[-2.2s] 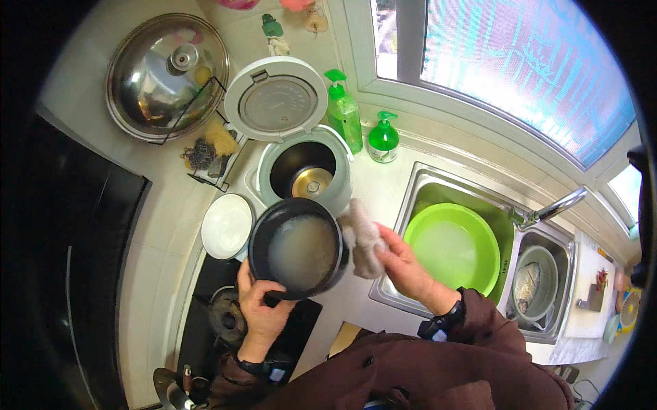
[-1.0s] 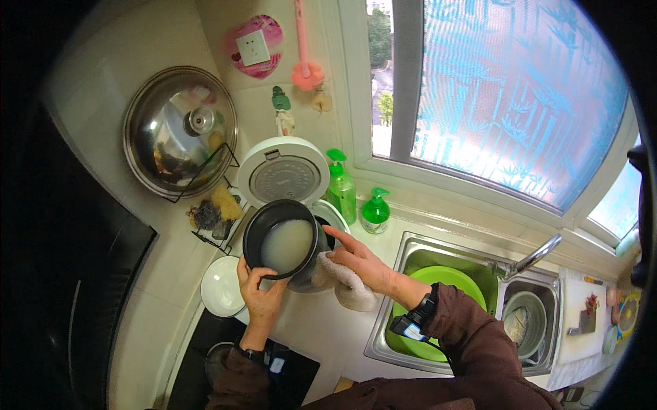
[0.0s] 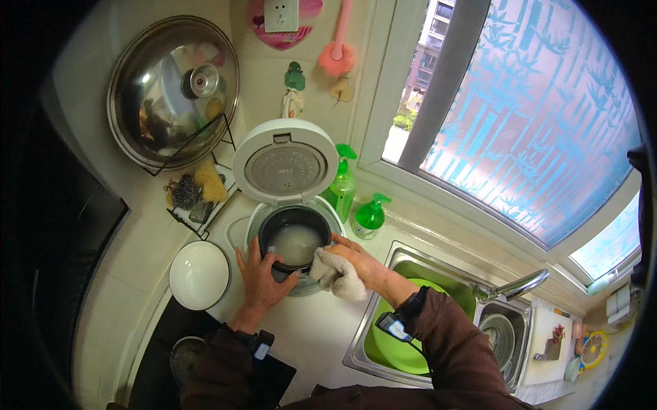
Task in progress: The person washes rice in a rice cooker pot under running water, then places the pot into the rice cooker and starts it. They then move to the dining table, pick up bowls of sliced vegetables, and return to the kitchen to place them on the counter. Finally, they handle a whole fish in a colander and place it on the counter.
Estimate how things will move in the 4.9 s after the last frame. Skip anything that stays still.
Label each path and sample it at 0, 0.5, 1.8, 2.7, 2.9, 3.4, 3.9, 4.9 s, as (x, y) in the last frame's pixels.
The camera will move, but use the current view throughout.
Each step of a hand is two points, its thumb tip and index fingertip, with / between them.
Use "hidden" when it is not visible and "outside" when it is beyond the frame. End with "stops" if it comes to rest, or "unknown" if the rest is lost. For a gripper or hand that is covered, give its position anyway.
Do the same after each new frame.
white dishcloth: (337, 274) (344, 263) (345, 213) (345, 302) (345, 317) (339, 338) stops
white power plug with cord: hidden hidden (248, 272) (257, 270) (250, 272) (211, 257) (202, 193) (206, 141)
left hand: (294, 274)/(279, 262) (281, 270)/(264, 247) (234, 290)/(223, 272) (258, 275)/(254, 264) (255, 275)/(249, 265) (219, 254)/(209, 242) (211, 198)/(198, 179) (218, 148)/(210, 135)
right hand: (327, 248)/(326, 238) (331, 235)/(331, 232) (334, 212)/(311, 174) (335, 303)/(315, 272) (338, 319)/(327, 296) (365, 349)/(360, 338) (389, 343)/(383, 329) (312, 244)/(328, 231)

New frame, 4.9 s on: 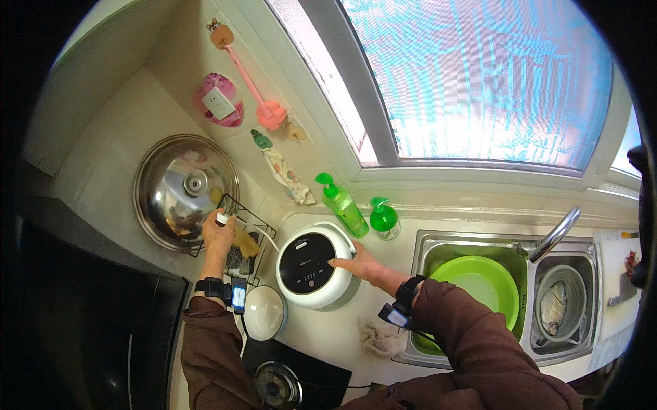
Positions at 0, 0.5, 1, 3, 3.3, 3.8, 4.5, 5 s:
white rice cooker: (316, 266) (317, 267) (317, 266) (319, 288) (320, 291) (326, 291) (325, 298) (325, 286)
white power plug with cord: (223, 218) (212, 181) (206, 169) (250, 193) (237, 168) (187, 158) (219, 144) (210, 120)
left hand: (234, 219)/(226, 211) (224, 180)/(218, 178) (218, 165)/(215, 172) (258, 198)/(248, 192) (247, 169)/(239, 162) (183, 166)/(184, 155) (226, 145)/(224, 143) (218, 116)/(211, 120)
right hand: (332, 263)/(353, 245) (335, 265)/(353, 247) (335, 266)/(353, 246) (319, 273)/(321, 248) (321, 276)/(324, 252) (357, 240)/(355, 235) (342, 260)/(337, 266) (375, 262)/(370, 269)

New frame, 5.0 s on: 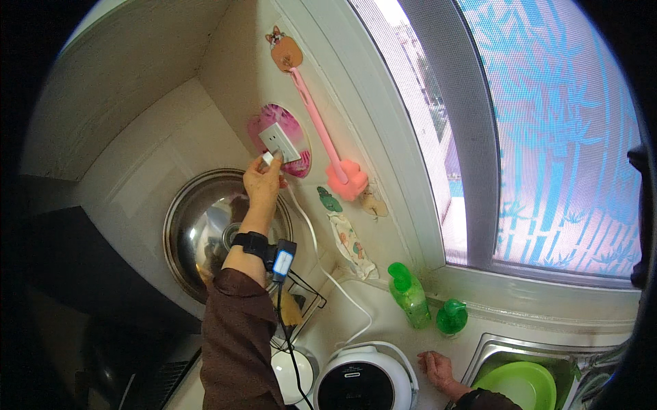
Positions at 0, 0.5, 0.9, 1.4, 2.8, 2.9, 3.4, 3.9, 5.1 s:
left hand: (279, 154)/(270, 156) (276, 157)/(274, 155) (282, 150)/(272, 154) (279, 149)/(273, 150) (325, 388)/(310, 366) (328, 391)/(325, 371) (327, 379)/(330, 360) outside/(320, 376) outside/(321, 382)
right hand: (427, 354)/(420, 359) (426, 358)/(420, 364) (425, 360)/(419, 365) (424, 361)/(420, 363) (426, 394)/(433, 373) (421, 398)/(428, 376) (420, 382)/(420, 361) outside outside

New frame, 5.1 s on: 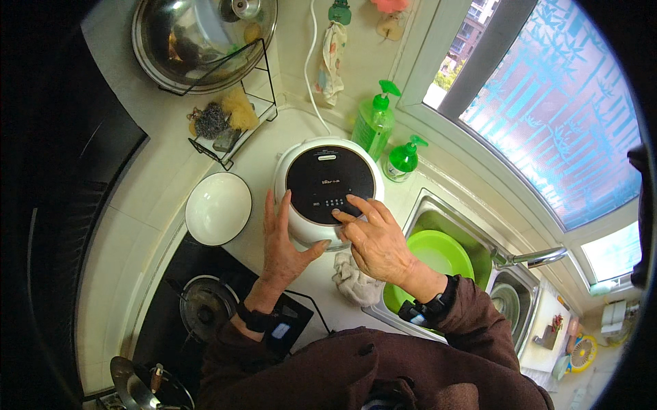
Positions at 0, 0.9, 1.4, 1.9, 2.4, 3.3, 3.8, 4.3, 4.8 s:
white dishcloth: (355, 281) (355, 281) (355, 281) (355, 281) (364, 260) (531, 291) (540, 249) stops
left hand: (323, 243)/(287, 191) (338, 245)/(282, 209) (338, 244)/(283, 208) (251, 230)/(253, 229) (234, 223)/(245, 223) (278, 250)/(290, 238) (349, 325)/(347, 308) (417, 313)/(415, 303) (482, 350)/(479, 340)
right hand: (354, 243)/(349, 233) (396, 207)/(383, 204) (392, 204)/(379, 200) (375, 231)/(375, 218) (365, 273)/(363, 261) (541, 283)/(542, 259) (556, 240)/(554, 228) (479, 352)/(486, 342) outside

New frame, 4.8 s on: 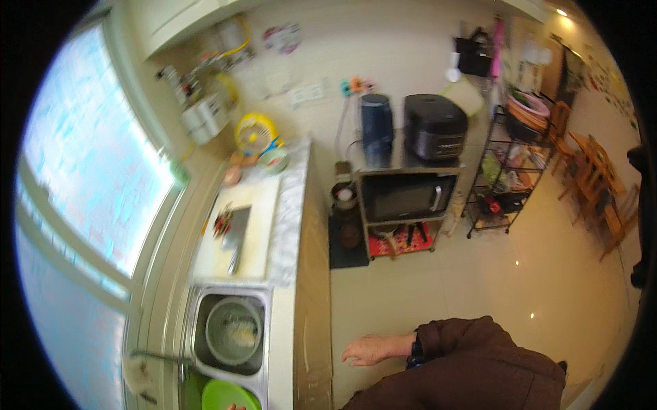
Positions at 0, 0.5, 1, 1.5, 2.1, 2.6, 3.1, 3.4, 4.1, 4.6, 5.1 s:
left hand: outside/(233, 406) (410, 225)/(405, 222) (509, 186)/(508, 185) (547, 176)/(546, 176) (575, 177)/(575, 175) (589, 169)/(589, 167) (599, 169)/(599, 168) (600, 162)/(599, 160) (598, 147)/(598, 146) (602, 150)/(600, 149) (606, 151)/(605, 150)
right hand: (354, 364)/(346, 361) (476, 272)/(471, 266) (536, 261)/(536, 261) (560, 267)/(561, 269) (590, 229)/(590, 230) (601, 226)/(600, 229) (611, 223)/(611, 226) (615, 195)/(614, 197) (615, 172)/(614, 174) (611, 166)/(610, 168) (610, 167)/(608, 167)

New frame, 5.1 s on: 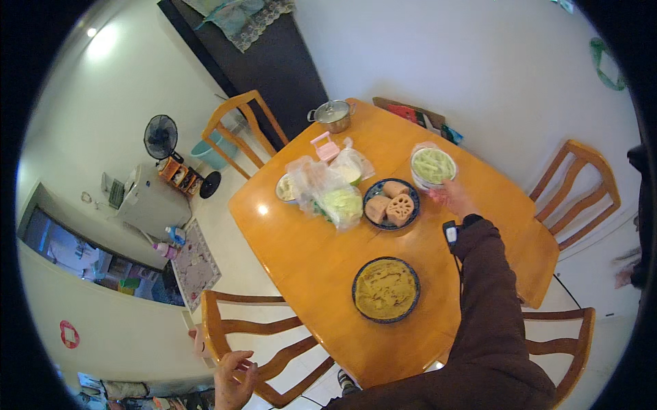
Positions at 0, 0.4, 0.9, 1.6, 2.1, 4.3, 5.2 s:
plastic-wrapped bowl of green vegetable strips: (433, 166) (431, 165) (432, 166) (381, 217) (306, 294) outside hidden
blue bowl of pale vegetable slices: (288, 189) (288, 189) (288, 189) (288, 189) (288, 189) (226, 324) outside
left hand: (252, 367)/(250, 358) (269, 348)/(267, 335) (286, 329)/(285, 314) (331, 280)/(320, 264) (280, 305)/(300, 293) outside unknown
right hand: (443, 177)/(436, 177) (445, 174)/(436, 176) (444, 177)/(441, 170) (406, 224)/(396, 211) (339, 277)/(333, 274) (247, 347)/(237, 331) outside

